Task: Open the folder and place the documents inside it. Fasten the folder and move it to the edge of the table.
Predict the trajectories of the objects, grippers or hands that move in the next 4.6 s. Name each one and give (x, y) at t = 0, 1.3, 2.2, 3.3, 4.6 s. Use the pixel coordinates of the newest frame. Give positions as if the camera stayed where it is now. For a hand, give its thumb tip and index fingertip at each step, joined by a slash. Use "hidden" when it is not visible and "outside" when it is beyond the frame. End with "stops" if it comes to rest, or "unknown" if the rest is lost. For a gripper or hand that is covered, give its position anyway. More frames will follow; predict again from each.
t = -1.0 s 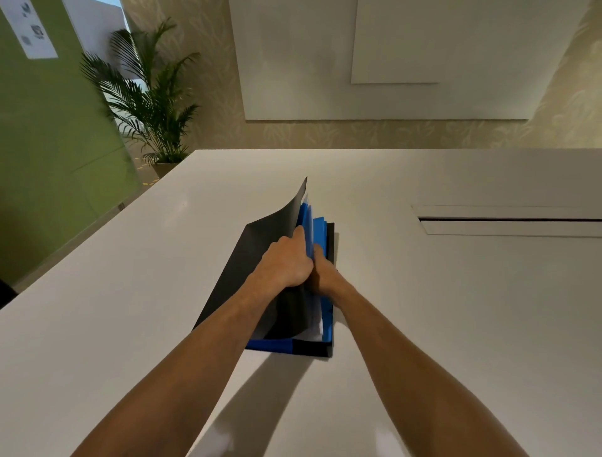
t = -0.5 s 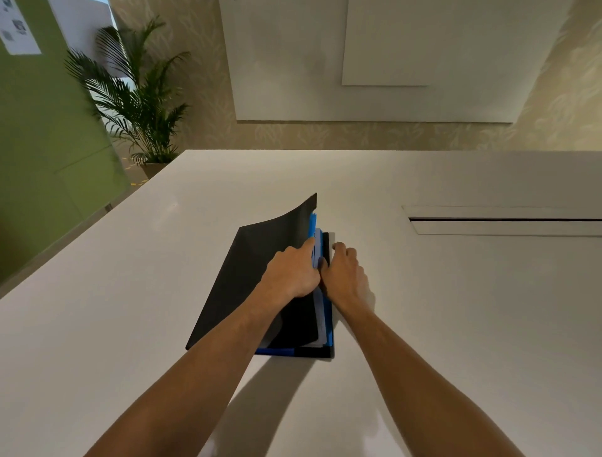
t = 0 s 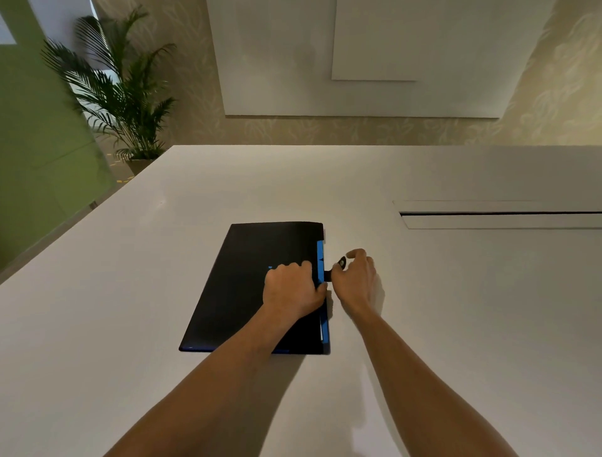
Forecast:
black and blue document folder: (265, 283) (268, 283) (266, 282) (348, 264) (411, 178)
left hand: (326, 279)/(307, 278) (308, 278)/(310, 266) (297, 272)/(301, 268) (308, 249)/(302, 236) (393, 190)/(385, 189)
right hand: (339, 264)/(348, 256) (315, 277)/(315, 271) (320, 278)/(323, 269) (388, 287)/(392, 257) (435, 186)/(440, 189)

